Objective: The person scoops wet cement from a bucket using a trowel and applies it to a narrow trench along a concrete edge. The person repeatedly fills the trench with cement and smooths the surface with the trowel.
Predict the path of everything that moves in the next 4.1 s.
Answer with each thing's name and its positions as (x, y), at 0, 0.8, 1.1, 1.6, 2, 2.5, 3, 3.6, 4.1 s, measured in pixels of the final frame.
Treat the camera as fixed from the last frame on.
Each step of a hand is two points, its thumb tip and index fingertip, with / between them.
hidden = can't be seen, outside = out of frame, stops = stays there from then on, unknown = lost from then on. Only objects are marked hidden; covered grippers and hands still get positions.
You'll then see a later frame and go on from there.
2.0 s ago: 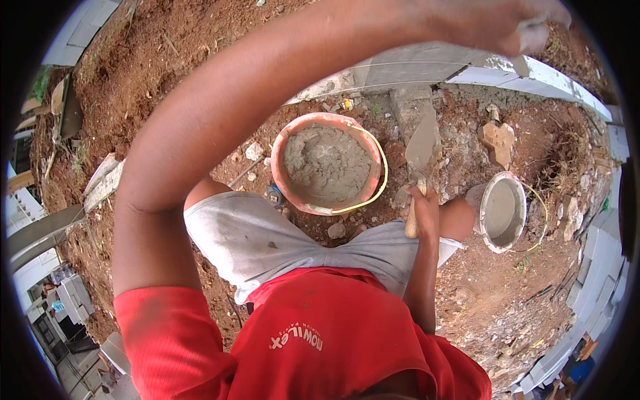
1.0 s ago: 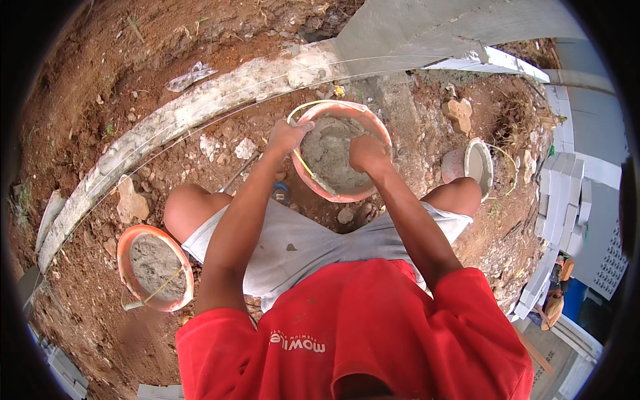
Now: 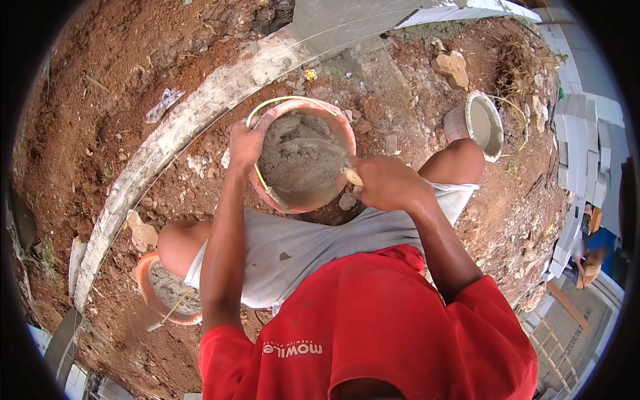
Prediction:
steel trowel with wooden handle: (335, 163) (349, 195) (335, 176) (329, 172) (346, 120) (347, 127) (347, 133) (309, 177) (313, 172)
worn orange cement bucket with yellow handle: (302, 155) (309, 155) (315, 148) (310, 145) (313, 145) (309, 147) (307, 150) (311, 151) (316, 151)
left hand: (274, 116)/(272, 123) (292, 109)/(284, 121) (294, 98)/(284, 113) (284, 95)/(282, 107) (286, 96)/(284, 106) (289, 96)/(287, 106) (287, 98)/(284, 109) (296, 99)/(292, 110) (300, 98)/(294, 110)
right hand: (355, 191)/(352, 176) (359, 214)/(367, 219) (331, 182)/(343, 187) (328, 185)/(337, 182) (374, 137)/(371, 124) (311, 171)/(311, 167) (351, 159)/(355, 158) (322, 212)/(323, 185) (325, 187)/(331, 201)

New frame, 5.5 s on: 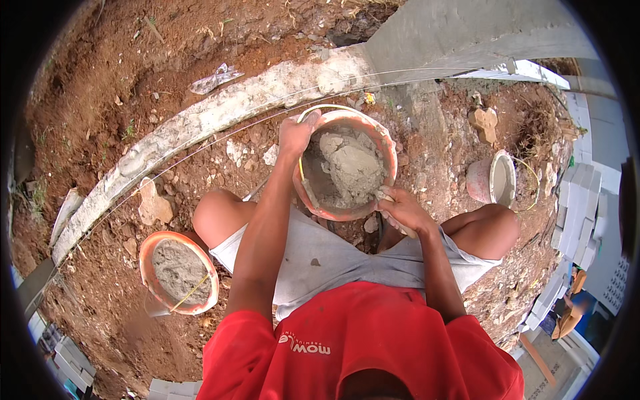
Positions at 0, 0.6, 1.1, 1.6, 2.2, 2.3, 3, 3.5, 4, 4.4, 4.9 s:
steel trowel with wooden handle: (366, 180) (380, 74) (388, 81) (383, 88) (400, 152) (393, 156) (354, 171) (350, 160) (337, 184) (331, 156) (341, 155)
worn orange cement bucket with yellow handle: (344, 164) (331, 167) (330, 169) (331, 168) (334, 168) (352, 169) (309, 180) (309, 172) (313, 158) (315, 161) (314, 167)
left hand: (317, 111)/(317, 121) (293, 118)/(286, 125) (293, 120)/(285, 125) (293, 117)/(291, 123) (303, 113)/(303, 117) (330, 114)/(328, 115) (315, 155)/(305, 158) (296, 134)/(288, 135) (288, 122)/(284, 125) (283, 130)/(282, 127) (292, 132)/(292, 131)
right hand: (378, 204)/(376, 204) (399, 96)/(401, 100) (389, 105)/(395, 100) (386, 103)/(398, 109) (425, 183)/(429, 177) (407, 187)/(407, 185) (367, 200)/(371, 186) (365, 179)/(360, 173) (354, 204)/(354, 184) (335, 172)/(335, 155) (360, 179)/(366, 187)

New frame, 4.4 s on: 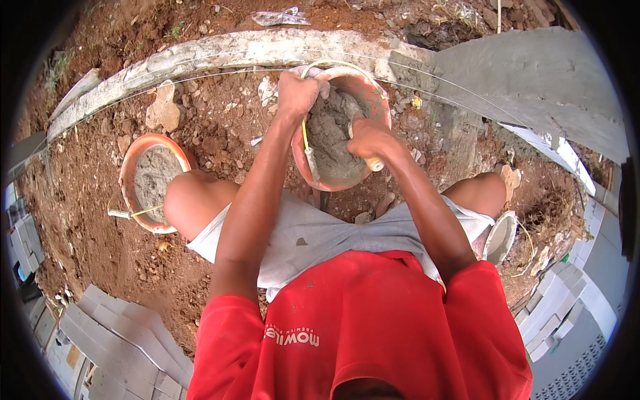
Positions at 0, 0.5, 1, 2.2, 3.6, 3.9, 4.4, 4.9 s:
steel trowel with wooden handle: (356, 133) (369, 133) (379, 156) (424, 109) (432, 94) (433, 114) (405, 113) (375, 114)
left hand: (323, 86)/(322, 83) (330, 91)/(331, 90) (326, 97)/(326, 85) (297, 78)/(299, 80) (327, 83)/(329, 80) (319, 86)/(322, 81) (331, 93)/(332, 86) (329, 97)/(332, 88)
right hand: (354, 149)/(360, 134) (379, 164)/(379, 176) (385, 182)/(389, 171) (439, 137)/(439, 139) (429, 109)/(429, 119) (441, 135)/(439, 145) (363, 171)/(367, 167) (382, 143)/(381, 138)

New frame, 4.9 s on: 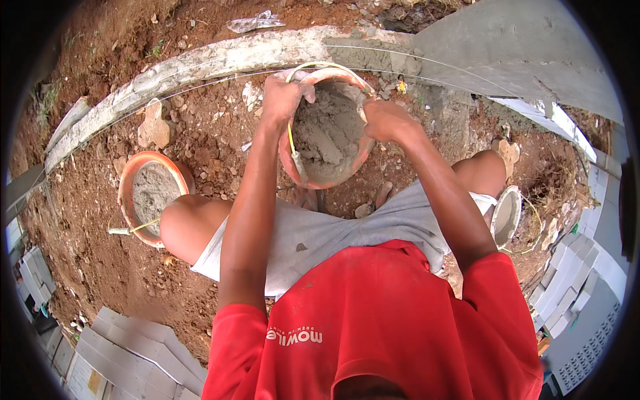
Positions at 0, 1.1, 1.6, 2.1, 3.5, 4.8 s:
steel trowel with wooden handle: (360, 105) (328, 175) (336, 163) (319, 162) (339, 36) (373, 98)
worn orange cement bucket with yellow handle: (326, 128) (325, 132) (323, 126) (319, 124) (297, 133) (320, 131)
left hand: (311, 93)/(314, 84) (311, 93)/(311, 91) (303, 92)/(303, 82) (284, 97)/(283, 87) (243, 118)/(242, 111) (280, 109)/(275, 100)
right hand: (370, 133)/(369, 128) (333, 175)/(343, 194) (333, 170)/(340, 173) (327, 179)/(333, 186) (352, 61)/(359, 60) (398, 123)/(400, 124)

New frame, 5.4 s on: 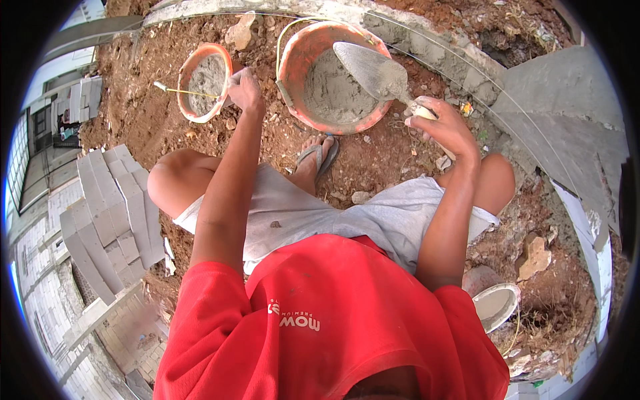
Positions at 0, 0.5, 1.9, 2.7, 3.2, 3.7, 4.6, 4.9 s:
steel trowel with wooden handle: (385, 80) (393, 79) (390, 95) (382, 82) (409, 87) (427, 120) (327, 63) (342, 73)
worn orange cement bucket with yellow handle: (334, 78) (334, 78) (334, 78) (334, 78) (334, 78) (333, 83) (263, 65) (263, 63)
left hand: (262, 68)/(258, 71) (347, 133)/(327, 111) (187, 85)/(180, 100) (185, 77)/(180, 73) (278, 37)/(283, 37) (315, 60)/(320, 59) (254, 59)/(251, 54) (256, 54)/(252, 42)
right hand: (414, 120)/(417, 111) (414, 120)/(416, 110) (411, 134)/(414, 120) (392, 122)/(399, 109) (368, 129)/(381, 121) (389, 135)/(405, 137) (321, 99)/(336, 91) (353, 90)/(372, 93)

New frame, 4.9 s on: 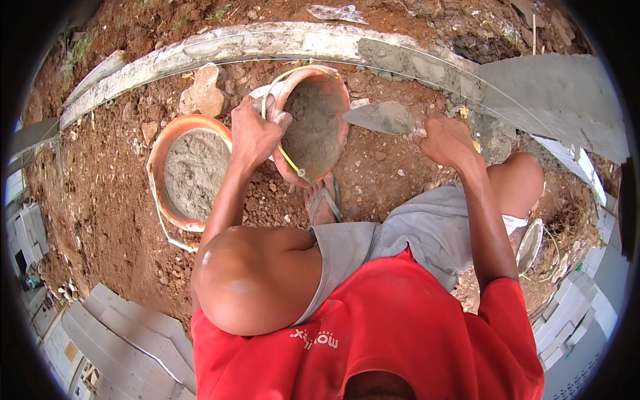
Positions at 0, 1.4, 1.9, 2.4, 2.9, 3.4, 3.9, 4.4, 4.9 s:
steel trowel with wooden handle: (392, 119) (319, 123) (313, 149) (324, 146) (292, 151) (379, 66) (385, 51) (396, 66) (395, 101)
worn orange cement bucket with yellow handle: (305, 125) (293, 120) (295, 125) (293, 125) (282, 116) (282, 115) (280, 118) (282, 116) (295, 114)
left hand: (284, 115)/(264, 100) (265, 117)/(254, 114) (275, 124)/(266, 117) (273, 124)/(275, 103) (239, 124)/(235, 112) (234, 132)/(226, 111) (227, 139)/(221, 123) (229, 135)/(223, 119) (258, 122)/(254, 101)
right hand: (418, 137)/(429, 134) (338, 156)/(338, 136) (324, 158)/(343, 169) (333, 153)/(341, 143) (311, 162)/(325, 163) (406, 87)/(408, 88) (396, 80)/(403, 77) (412, 77)/(424, 91) (427, 125)/(433, 117)

